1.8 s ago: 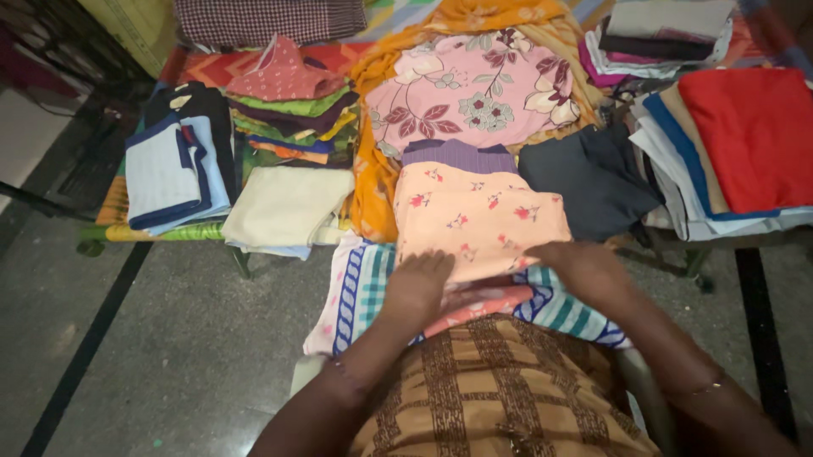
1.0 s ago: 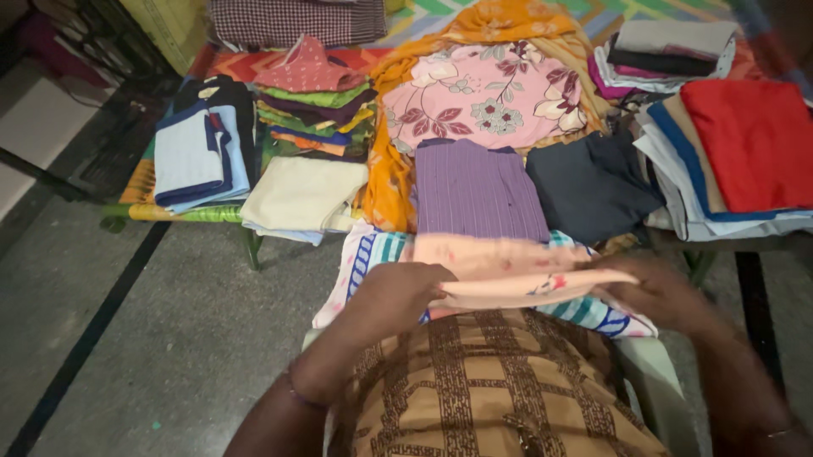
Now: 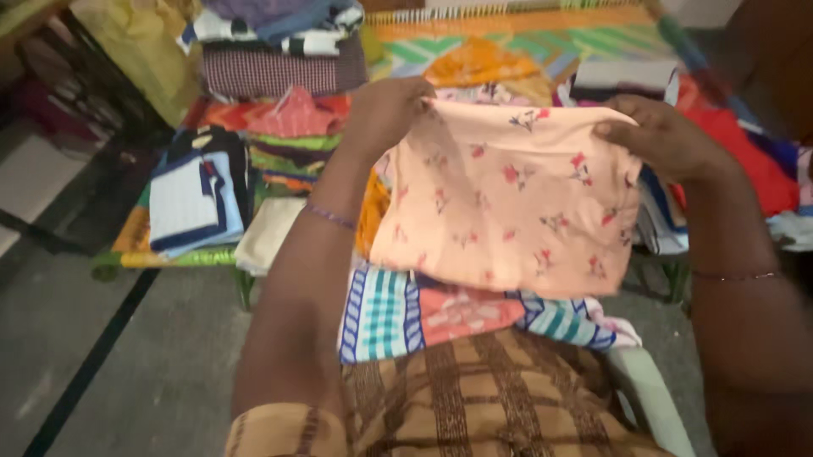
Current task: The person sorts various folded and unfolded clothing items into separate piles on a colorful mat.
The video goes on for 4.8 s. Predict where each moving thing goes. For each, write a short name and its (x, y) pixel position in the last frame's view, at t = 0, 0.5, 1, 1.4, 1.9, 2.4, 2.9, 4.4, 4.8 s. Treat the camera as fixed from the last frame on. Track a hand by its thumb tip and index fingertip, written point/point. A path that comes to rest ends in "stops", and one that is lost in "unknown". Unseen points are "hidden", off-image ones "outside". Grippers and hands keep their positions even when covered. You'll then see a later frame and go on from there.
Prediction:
peach floral garment: (508, 197) (466, 202) (454, 226) (442, 229) (458, 213) (445, 224) (455, 233) (453, 236) (457, 230)
left hand: (428, 107)/(430, 94) (375, 180)/(382, 172) (392, 233)/(390, 226) (377, 226)/(362, 204) (403, 210)/(382, 182) (367, 213)/(361, 205) (370, 223)/(357, 201) (377, 205)/(372, 196) (366, 234)/(361, 242)
right hand: (598, 137)/(594, 129) (447, 256)/(441, 248) (459, 249)/(462, 229) (457, 246)/(468, 219) (402, 275)/(431, 225) (413, 287)/(406, 277) (463, 248)/(477, 226) (457, 253)/(453, 235) (423, 268)/(414, 241)

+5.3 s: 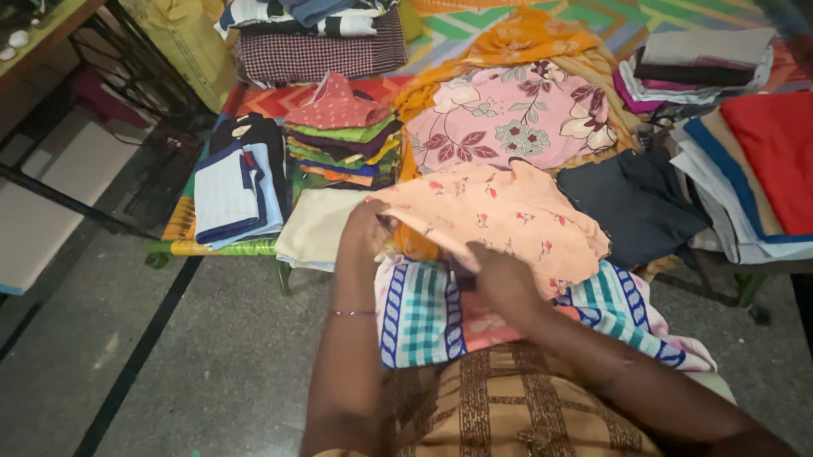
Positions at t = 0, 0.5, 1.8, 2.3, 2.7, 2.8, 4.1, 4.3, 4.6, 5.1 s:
peach floral garment: (508, 222) (485, 266) (488, 226) (501, 235) (505, 212) (506, 188) (509, 214) (505, 211) (501, 212) (490, 219)
left hand: (386, 204)/(385, 194) (381, 309)/(381, 271) (466, 257)/(474, 267) (482, 237)/(469, 231) (501, 197)/(486, 197) (505, 170)/(492, 166) (478, 173)/(461, 138) (457, 175)/(457, 150) (465, 179)/(457, 155) (482, 212)/(461, 186)
right hand: (482, 272)/(469, 248) (521, 346)/(494, 332) (515, 268)/(511, 232) (551, 281)/(557, 243) (551, 240)/(572, 200) (585, 221)/(592, 183) (507, 260)/(511, 224) (505, 260)/(509, 224) (500, 261)/(502, 223) (524, 242)/(546, 211)

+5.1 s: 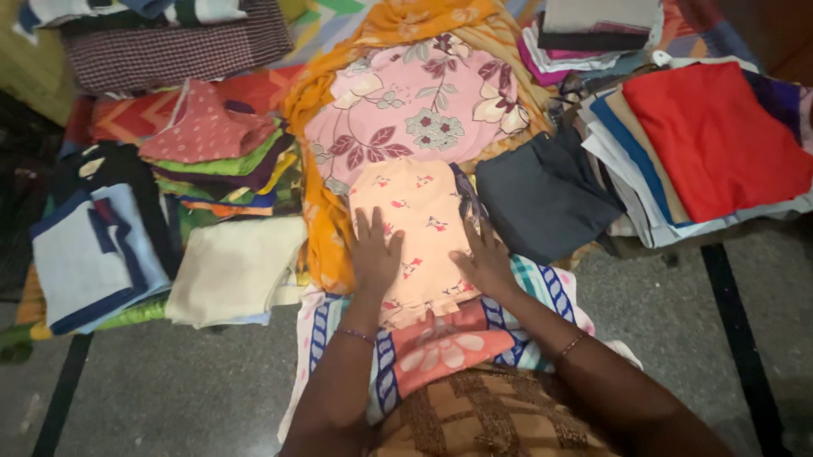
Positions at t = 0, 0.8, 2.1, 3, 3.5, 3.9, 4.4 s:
peach floral garment: (414, 239) (416, 240) (427, 183) (472, 71) (474, 75) (470, 63) (473, 67)
clothes stack with purple striped garment: (465, 201) (466, 202) (357, 231) (415, 74) (416, 86) (422, 87) (427, 87)
left hand: (403, 235)/(375, 209) (373, 234)/(370, 231) (365, 165)/(381, 166) (444, 81)/(427, 88) (446, 97)/(422, 113) (436, 138)/(412, 135) (377, 262)/(364, 243)
right hand: (454, 255)/(472, 218) (464, 221)/(455, 222) (493, 178)/(477, 173) (525, 78)/(513, 82) (546, 69)/(541, 71) (454, 113)/(459, 86) (480, 211)/(482, 174)

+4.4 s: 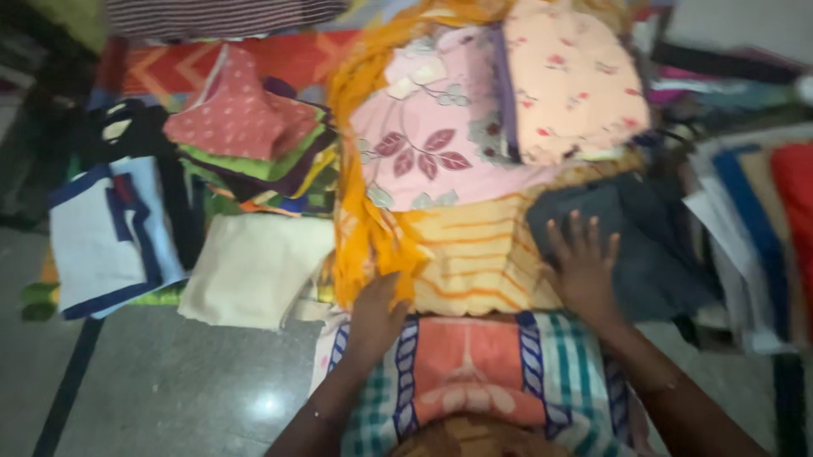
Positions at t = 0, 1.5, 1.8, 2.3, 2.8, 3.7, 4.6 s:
red folded cloth with tan layer: (790, 235) outside outside (565, 268) (502, 254) (473, 261) (471, 294)
blue folded cloth: (752, 235) (752, 235) (752, 235) (752, 235) outside (581, 221) (470, 232)
left hand: (407, 301)/(397, 274) (535, 335)/(546, 318) (561, 326)/(569, 299) (550, 277)/(570, 275) (466, 253)/(478, 238) (416, 253)/(444, 250) (436, 247)/(436, 238)
right hand: (538, 263)/(550, 222) (788, 261)/outside (805, 244)/outside (570, 318)/(581, 283) (710, 245)/(767, 211) (643, 215)/(639, 187) (472, 291)/(459, 254)

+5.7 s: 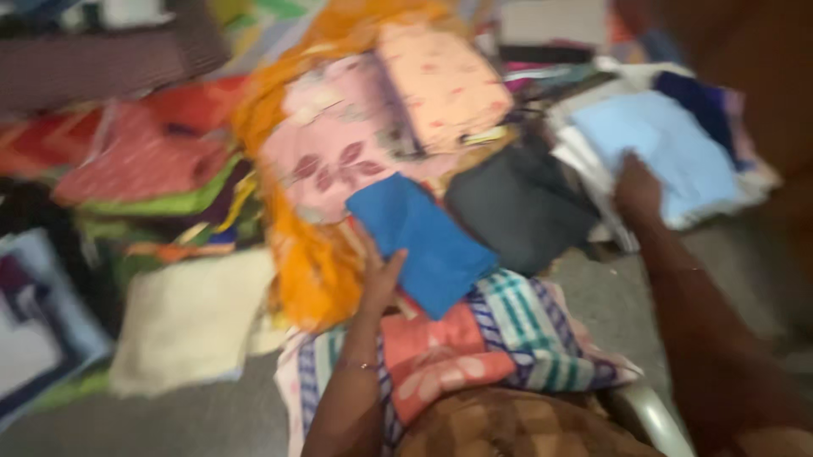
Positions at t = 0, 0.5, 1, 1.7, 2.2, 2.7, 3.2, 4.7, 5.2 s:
blue folded cloth: (422, 244) (399, 255) (317, 235) stops
light blue folded cloth: (661, 152) (603, 112) (402, 236) (418, 238) (359, 207) stops
white folded cloths: (587, 168) (587, 168) (587, 168) (587, 168) (647, 138) (650, 141) (648, 136) (391, 244) (400, 238)
left hand: (405, 254)/(364, 223) (407, 258)/(371, 226) (383, 244)/(374, 232) (386, 247)/(362, 243) (382, 252)/(343, 236) (382, 252)/(346, 238) (384, 248)/(333, 233) (356, 246)/(329, 236) (399, 243)/(386, 229)
right hand: (621, 171)/(628, 142) (555, 181)/(549, 162) (393, 307)/(383, 277) (538, 190)/(547, 166) (625, 170)/(620, 158) (635, 175)/(636, 157) (607, 190)/(614, 164) (373, 289)/(358, 243) (449, 221)/(454, 218)

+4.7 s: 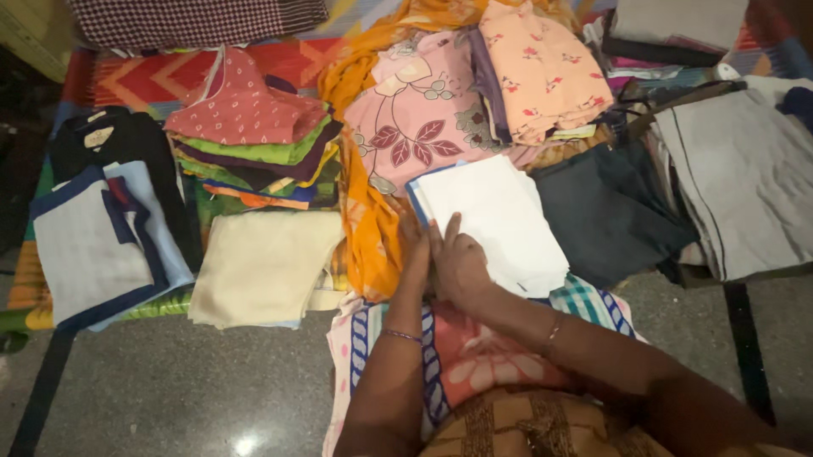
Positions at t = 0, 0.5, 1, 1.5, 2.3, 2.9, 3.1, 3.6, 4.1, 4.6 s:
left hand: (432, 221)/(404, 205) (482, 226)/(471, 209) (501, 233)/(472, 199) (468, 221)/(449, 189) (461, 232)/(459, 224) (457, 226)/(432, 199) (456, 228)/(433, 196) (447, 232)/(428, 200) (450, 232)/(433, 200) (455, 225)/(435, 199)
right hand: (444, 266)/(438, 217) (530, 214)/(534, 212) (504, 212)/(507, 195) (528, 195)/(522, 192) (462, 245)/(465, 213) (553, 217)/(559, 198) (696, 233)/(733, 226) (811, 205)/(802, 201) (749, 234)/(764, 227) (771, 218)/(760, 211)

